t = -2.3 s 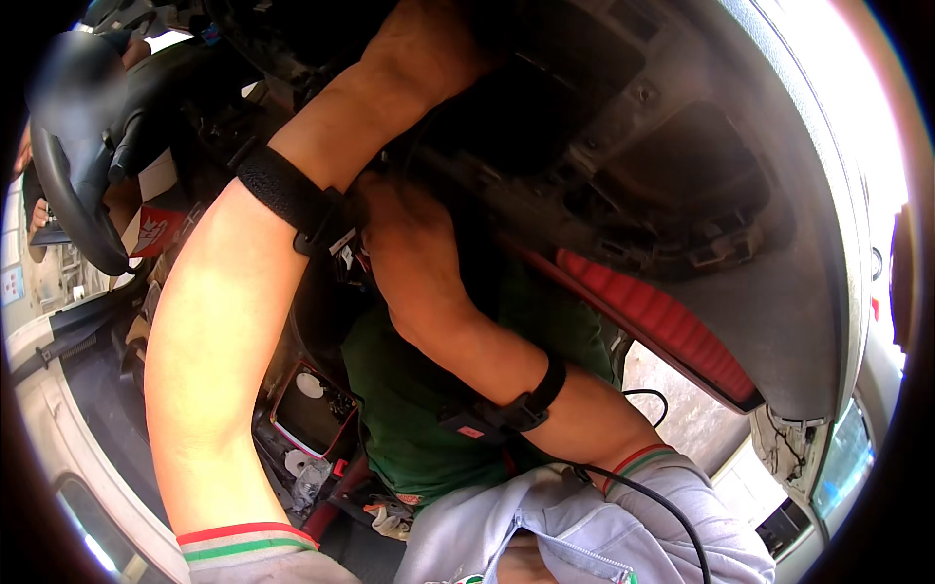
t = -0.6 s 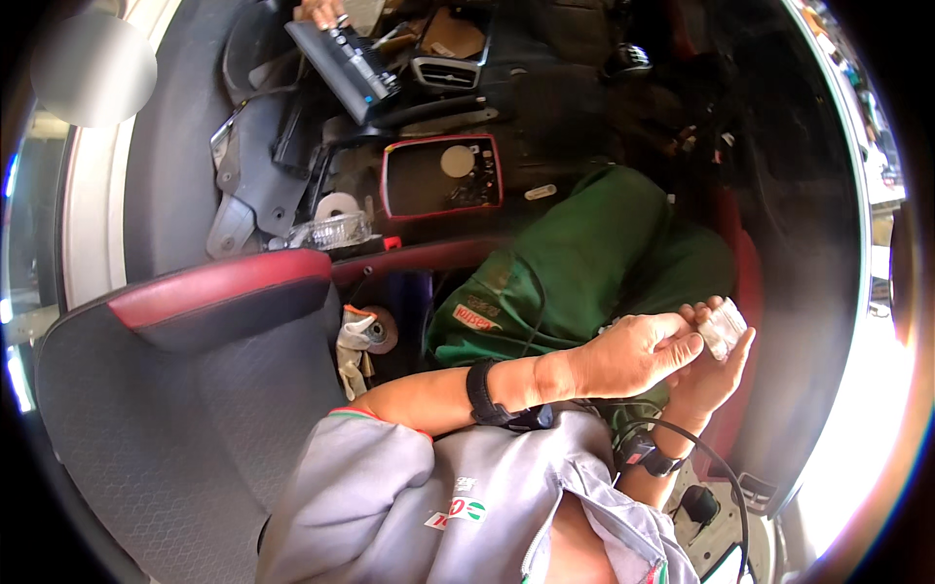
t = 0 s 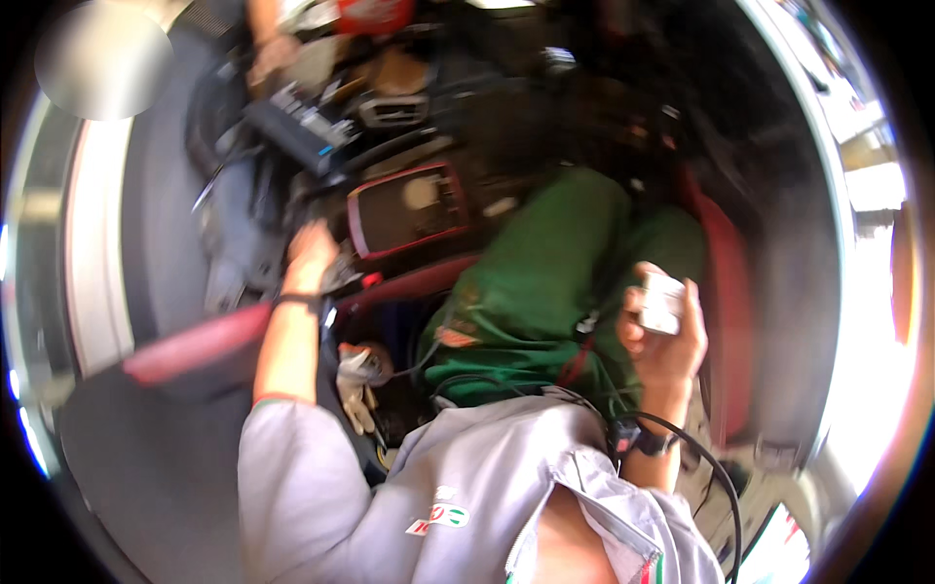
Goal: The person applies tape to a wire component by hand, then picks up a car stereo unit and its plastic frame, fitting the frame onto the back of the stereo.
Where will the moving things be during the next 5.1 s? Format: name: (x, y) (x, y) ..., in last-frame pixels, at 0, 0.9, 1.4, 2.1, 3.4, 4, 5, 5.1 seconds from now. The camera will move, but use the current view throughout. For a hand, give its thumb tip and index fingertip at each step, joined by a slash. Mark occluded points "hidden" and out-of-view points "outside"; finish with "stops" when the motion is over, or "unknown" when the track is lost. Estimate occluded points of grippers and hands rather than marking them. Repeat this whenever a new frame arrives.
small square wired module with white adhesive pad: (660, 302) (642, 280) (678, 286) (654, 293) (647, 298) (657, 287) (612, 295) (612, 295)
roll of white double-sided tape: (354, 247) (490, 208) (639, 274) (621, 298) (615, 323) (629, 293) (629, 264) (630, 265)
left hand: (327, 241)/(322, 225) (434, 195)/(434, 179) (558, 276)/(558, 242) (569, 296)/(571, 270) (565, 301)/(555, 294) (570, 280)/(547, 207) (598, 309)/(624, 287) (597, 309)/(624, 289)
right hand: (694, 280)/(643, 265) (658, 274)/(628, 250) (645, 306)/(674, 249) (619, 310)/(644, 260) (616, 311)/(637, 269) (633, 297)/(642, 257) (602, 325)/(608, 268) (603, 320)/(607, 270)

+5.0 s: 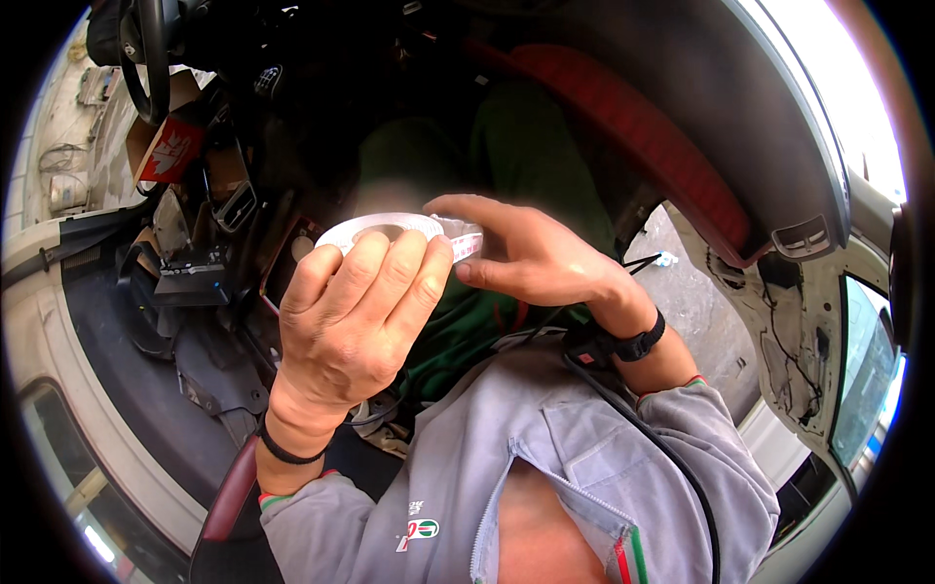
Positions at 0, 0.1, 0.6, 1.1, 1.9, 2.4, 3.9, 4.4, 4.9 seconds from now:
small square wired module with white adhesive pad: (459, 238) (458, 239) (455, 234) (462, 233) (470, 240) (477, 253) (503, 247) (508, 213) (480, 222)
roll of white double-sided tape: (380, 241) (380, 241) (378, 245) (376, 240) (366, 232) (417, 233) (426, 223) (398, 227) (426, 272)
left hand: (418, 285)/(429, 244) (416, 286)/(430, 246) (418, 282)/(431, 245) (416, 270)/(430, 231) (411, 265)/(431, 223) (407, 259)/(431, 219) (457, 258)/(460, 252) (437, 263)/(438, 257) (424, 283)/(456, 238)
right hand: (464, 277)/(442, 213) (460, 273)/(441, 216) (465, 262)/(447, 213) (461, 254)/(450, 218) (480, 244)/(460, 211) (489, 247)/(461, 224) (479, 253)/(477, 245) (493, 188)/(478, 198) (501, 223)/(463, 202)

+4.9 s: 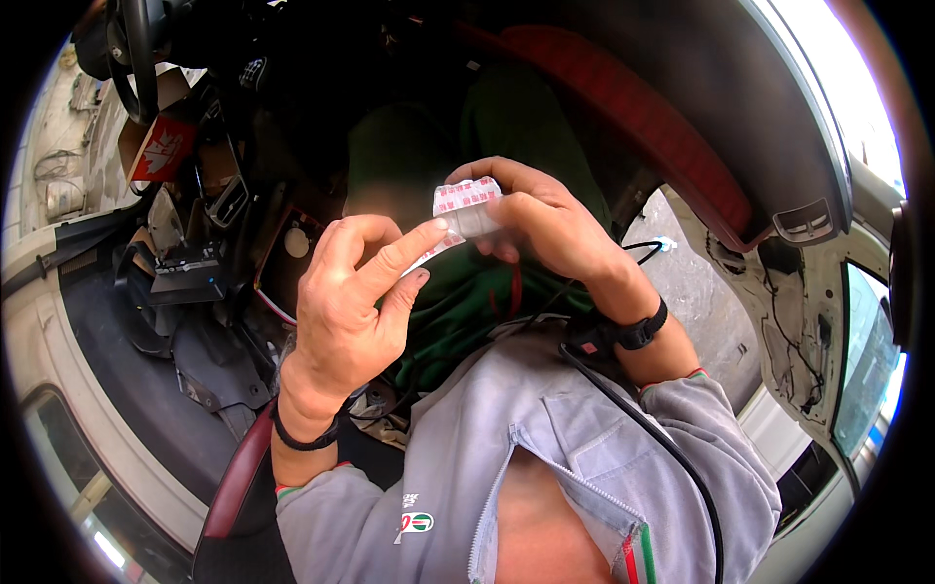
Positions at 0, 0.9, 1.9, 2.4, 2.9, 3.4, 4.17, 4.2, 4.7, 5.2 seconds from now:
small square wired module with white adhesive pad: (469, 207) (448, 227) (457, 237) (468, 236) (484, 232) (485, 212) (502, 186) (502, 188) (459, 209) (417, 235)
roll of white double-sided tape: (413, 260) (401, 267) (391, 279) (397, 278) (415, 291) (378, 266) (315, 345) (311, 346) (292, 343) (271, 341)
left hand: (413, 271)/(443, 223) (416, 278)/(466, 226) (427, 267)/(412, 232) (426, 262)/(424, 247) (440, 267)/(439, 261) (444, 290)/(449, 283) (298, 321)/(287, 314) (297, 322)/(287, 313) (228, 332)/(222, 325) (252, 287)/(225, 278)
right hand: (491, 207)/(452, 187) (473, 246)/(439, 211) (487, 249)/(438, 213) (452, 263)/(446, 222) (457, 258)/(455, 233) (469, 223)/(460, 208) (481, 200)/(481, 177) (481, 201)/(480, 178) (489, 181)/(433, 171) (468, 216)/(400, 180)

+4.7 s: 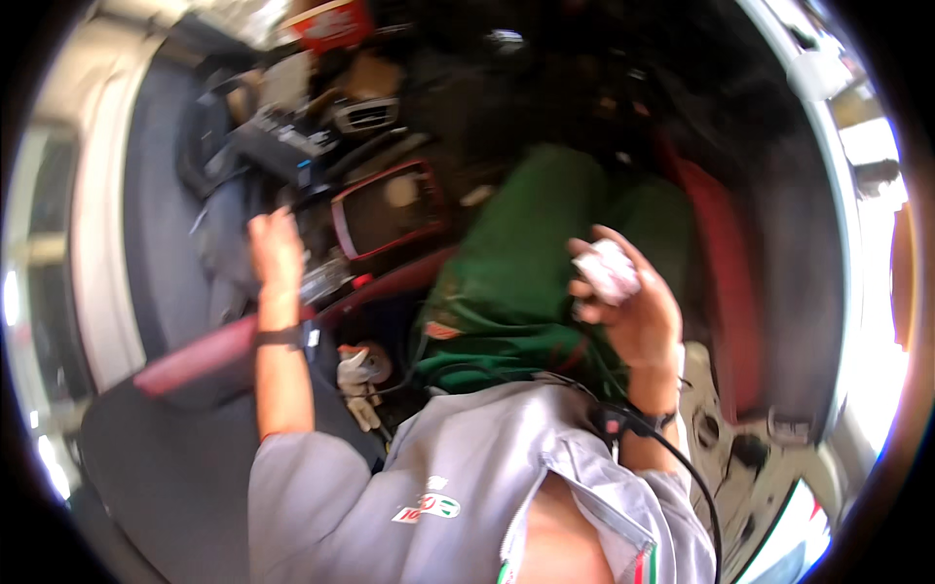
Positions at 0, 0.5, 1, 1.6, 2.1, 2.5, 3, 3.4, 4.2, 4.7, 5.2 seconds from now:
small square wired module with white adhesive pad: (606, 272) (597, 273) (580, 282) (562, 291) (567, 263) (580, 259) (593, 259) (593, 261) (612, 271) (605, 270) (590, 276)
roll of white double-sided tape: (359, 271) (345, 255) (332, 239) stops
white tape backing paper with red print: hidden hidden hidden hidden hidden hidden hidden hidden (520, 238) (581, 293) (569, 287)
left hand: (286, 219)/(284, 210) (353, 201)/(332, 175) (610, 202)/(617, 150) (570, 183)/(576, 246) (560, 195)/(573, 173) (573, 300)/(569, 269) (567, 298)/(573, 288) (572, 292)/(564, 277) (512, 243)/(515, 241) (565, 289)/(577, 274) (573, 289)/(589, 281)
right hand: (649, 269)/(598, 230) (646, 286)/(602, 225) (592, 313)/(559, 224) (559, 326)/(544, 243) (563, 299)/(555, 225) (615, 303)/(579, 216) (602, 313)/(609, 214) (571, 326)/(608, 237) (651, 316)/(610, 221) (670, 259)/(593, 238) (642, 249)/(579, 253)

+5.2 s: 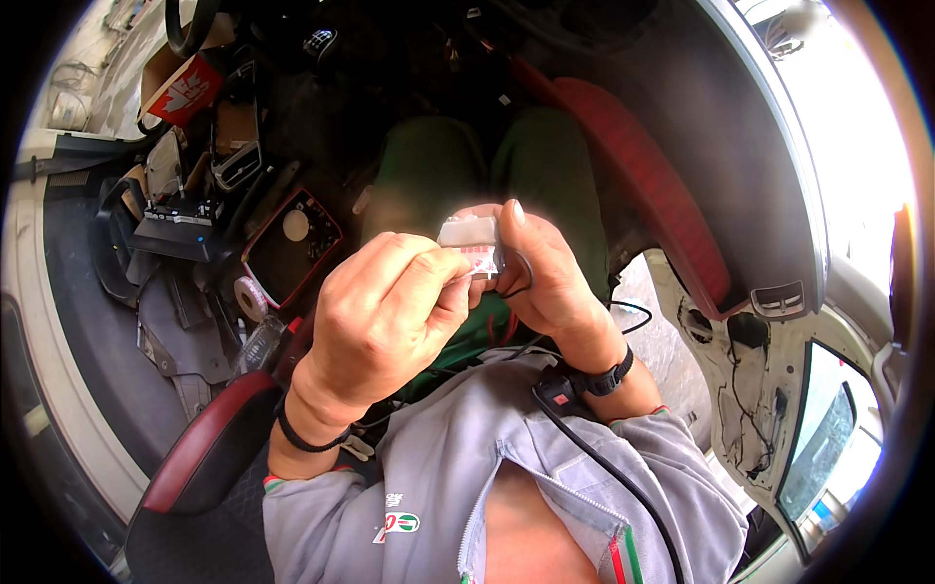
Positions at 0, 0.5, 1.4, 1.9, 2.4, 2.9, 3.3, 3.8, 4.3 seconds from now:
small square wired module with white adhesive pad: (472, 245) (468, 259) (506, 225) (471, 239) (474, 239) (507, 258) (517, 240) (552, 218) (598, 190)
white tape backing paper with red print: (445, 271) (430, 269) (261, 313) (293, 265) (290, 258) hidden hidden hidden hidden
left hand: (454, 269)/(461, 257) (438, 263)/(427, 259) (256, 299)/(269, 297) (287, 225)/(302, 217) (288, 233)/(288, 228) (278, 213)/(293, 215) (286, 66)/(322, 49) (715, 507)/(762, 431) (516, 225)/(492, 164)
right hand: (517, 196)/(454, 225) (514, 219)/(449, 230) (567, 205)/(486, 191) (509, 217)/(456, 204) (512, 220)/(457, 203) (549, 239)/(484, 217) (555, 215)/(502, 223) (584, 202)/(548, 209) (640, 230)/(610, 150)

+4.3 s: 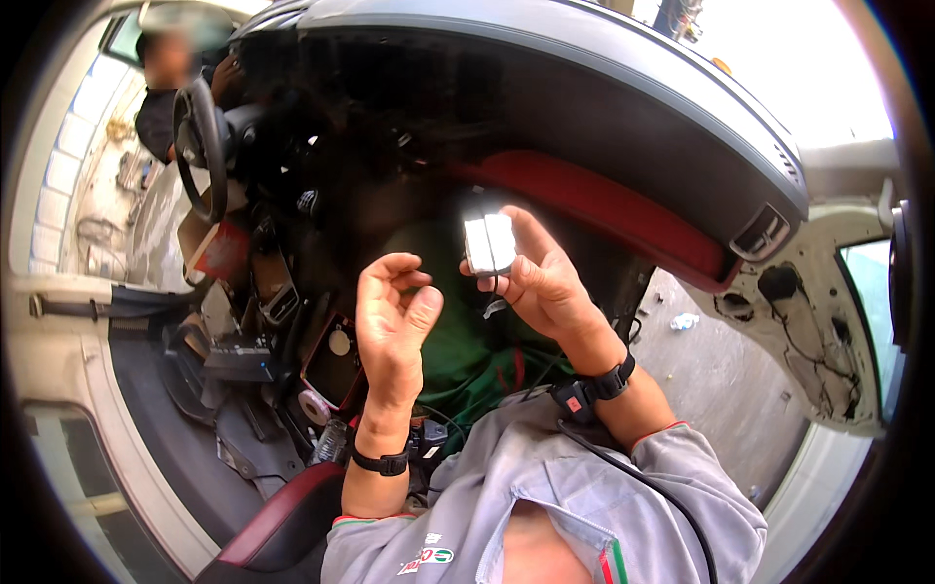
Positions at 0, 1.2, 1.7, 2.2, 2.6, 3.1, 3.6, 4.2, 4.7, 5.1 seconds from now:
small square wired module with white adhesive pad: (489, 244) (256, 170) (248, 93) (353, 68) (409, 82) hidden hidden hidden hidden hidden
left hand: (433, 289)/(415, 257) (244, 180)/(271, 160) (237, 104)/(254, 92) (360, 75)/(349, 70) (407, 89)/(401, 89) (426, 79)/(430, 79) (422, 80)/(420, 70) (439, 84)/(434, 75) (445, 78)/(442, 68) (427, 97)/(420, 91)
right hand: (525, 257)/(497, 210) (314, 156)/(316, 202) (314, 184)/(322, 206) (323, 195)/(331, 201) (333, 169)/(338, 181) (349, 162)/(349, 166) (343, 168)/(343, 172) (353, 164)/(352, 169) (352, 172)/(352, 177) (346, 165)/(344, 171)

